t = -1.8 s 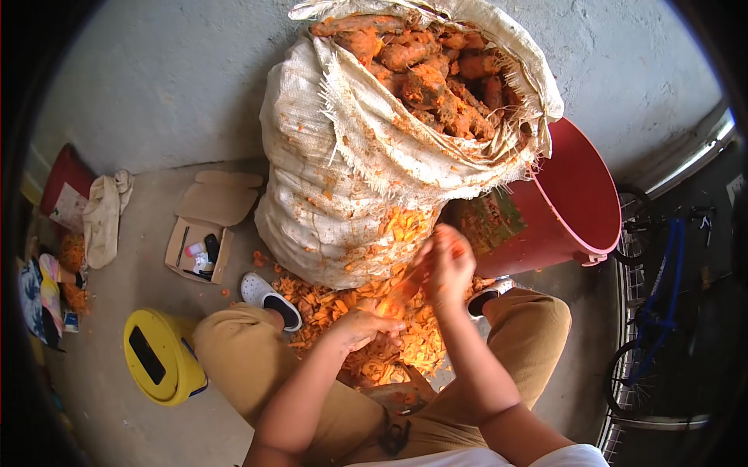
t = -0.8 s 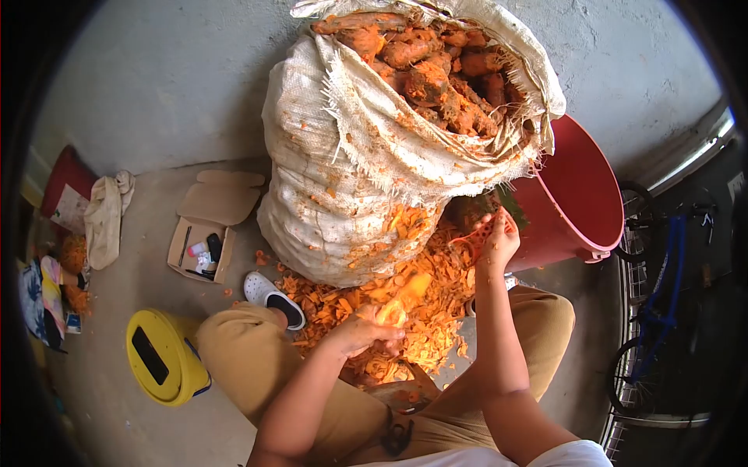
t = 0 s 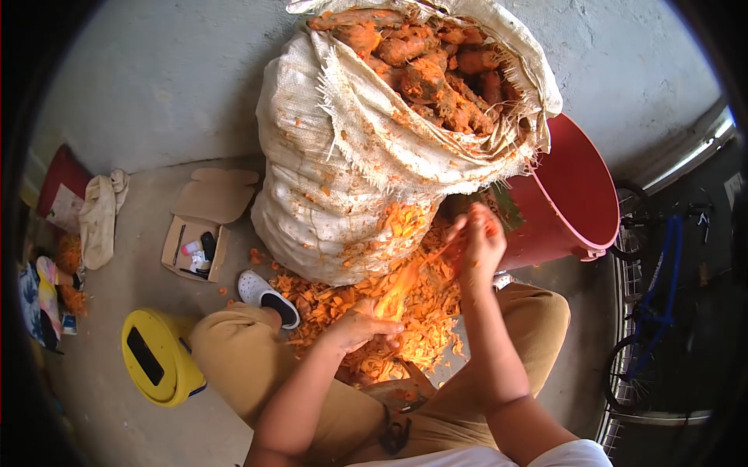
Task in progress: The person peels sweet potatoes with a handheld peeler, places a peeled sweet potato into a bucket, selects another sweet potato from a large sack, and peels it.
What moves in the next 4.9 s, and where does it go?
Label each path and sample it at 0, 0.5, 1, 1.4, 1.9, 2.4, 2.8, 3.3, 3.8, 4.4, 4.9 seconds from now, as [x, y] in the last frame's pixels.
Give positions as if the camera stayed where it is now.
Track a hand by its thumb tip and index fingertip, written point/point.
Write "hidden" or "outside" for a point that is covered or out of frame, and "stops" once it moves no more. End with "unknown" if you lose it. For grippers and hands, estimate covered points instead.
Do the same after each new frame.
red handheld peeler: [453, 243] [446, 239] [429, 275] [403, 282] [433, 263] [414, 258] [457, 238] [422, 260] [414, 265] [415, 269] [479, 240]
partly peeled sweet potato: [395, 298] [403, 303] [372, 271] [369, 276] [392, 277] [388, 288] [399, 280] [391, 284] [386, 297] [387, 298] [384, 291]
left hand: [400, 327]/[401, 314] [401, 338]/[403, 322] [373, 276]/[382, 272] [332, 268]/[376, 263] [386, 291]/[390, 298] [391, 299]/[391, 314] [388, 301]/[395, 304] [390, 302]/[394, 293] [367, 277]/[397, 294] [398, 310]/[395, 299] [386, 307]/[389, 298]
right hand: [479, 210]/[473, 206] [469, 210]/[467, 212] [437, 243]/[431, 243] [396, 285]/[396, 272] [430, 242]/[430, 235] [433, 226]/[436, 218] [482, 207]/[480, 200] [442, 219]/[436, 217] [431, 238]/[428, 227] [438, 236]/[437, 226] [511, 213]/[511, 208]

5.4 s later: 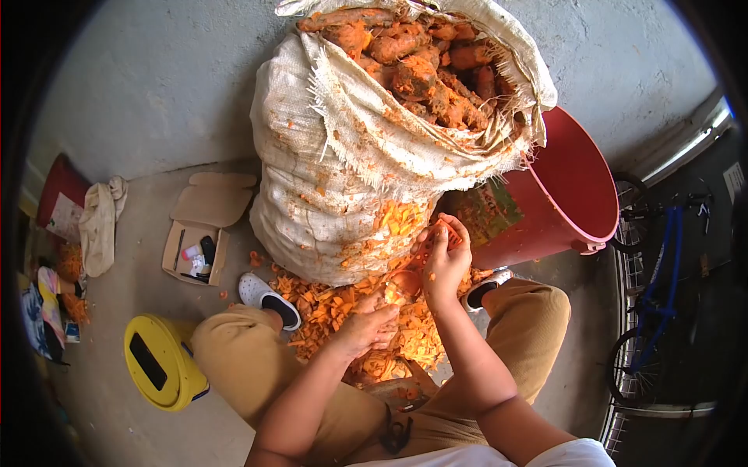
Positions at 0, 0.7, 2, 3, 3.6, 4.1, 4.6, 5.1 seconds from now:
red handheld peeler: [418, 260] [414, 260] [404, 264] [454, 253] [458, 257] [490, 236] [485, 236] [494, 239]
left hand: [398, 307]/[398, 300] [398, 304]/[396, 304] [386, 302]/[387, 299] [394, 305]/[378, 279] [385, 311]/[379, 288] [389, 281]/[388, 245] [379, 245]/[417, 236] [312, 116]/[276, 103]
right hand: [442, 225]/[442, 217] [434, 233]/[434, 224] [425, 231]/[423, 220] [468, 221]/[461, 216] [468, 228]/[461, 224] [491, 216]/[486, 213] [484, 229]/[478, 229] [496, 235]/[490, 231]

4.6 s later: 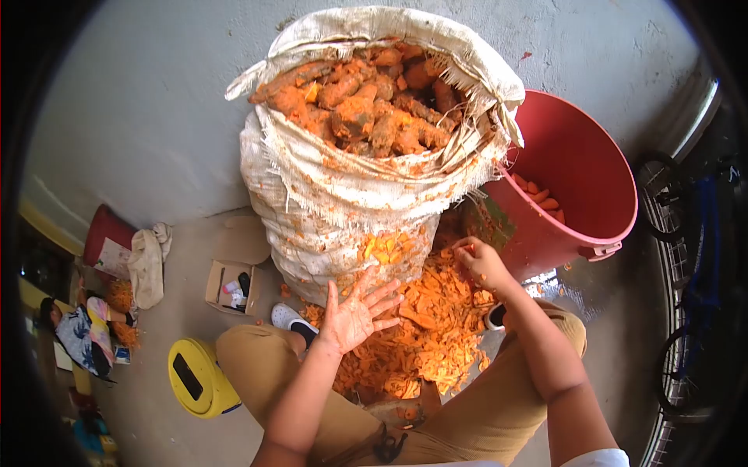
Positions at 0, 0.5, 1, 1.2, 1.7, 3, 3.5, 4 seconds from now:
left hand: [328, 279]/[376, 267] [266, 179]/[244, 171] [300, 220]/[297, 220] [302, 213]/[309, 240] [251, 113]/[250, 100] [425, 81]/[423, 73] [452, 127]/[460, 118] [452, 157]/[436, 146]
right hand: [459, 251]/[457, 250] [466, 257]/[463, 252] [470, 257]/[467, 251] [474, 259]/[472, 253] [474, 259]/[473, 254] [473, 254]/[473, 248] stops

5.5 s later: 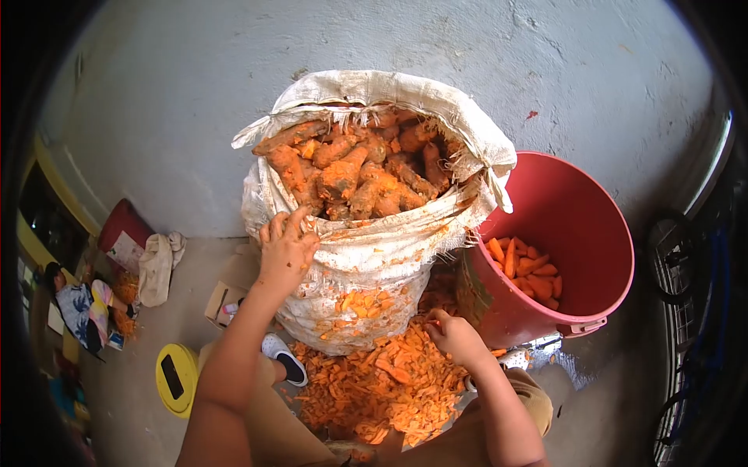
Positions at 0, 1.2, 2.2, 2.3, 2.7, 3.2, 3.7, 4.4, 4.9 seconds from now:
red handheld peeler: [432, 325] [418, 308] [421, 315] [423, 314] [429, 317] stops
thick unpeeled sweet potato: [341, 175] [341, 175] [344, 168] [344, 170] [353, 176] [335, 181] [335, 179] [319, 188] [319, 188]
left hand: [317, 250]/[311, 239] [296, 255]/[302, 237] [352, 189]/[321, 183] [351, 192]/[323, 183] [319, 201]/[341, 179] [327, 211]/[315, 179] [324, 218]/[321, 194] [360, 177]/[352, 159] [326, 161]/[322, 146]
right hand: [430, 326]/[433, 322] [411, 310]/[416, 305] [420, 317]/[426, 314] [422, 318]/[427, 315] [429, 320]/[434, 316] stops

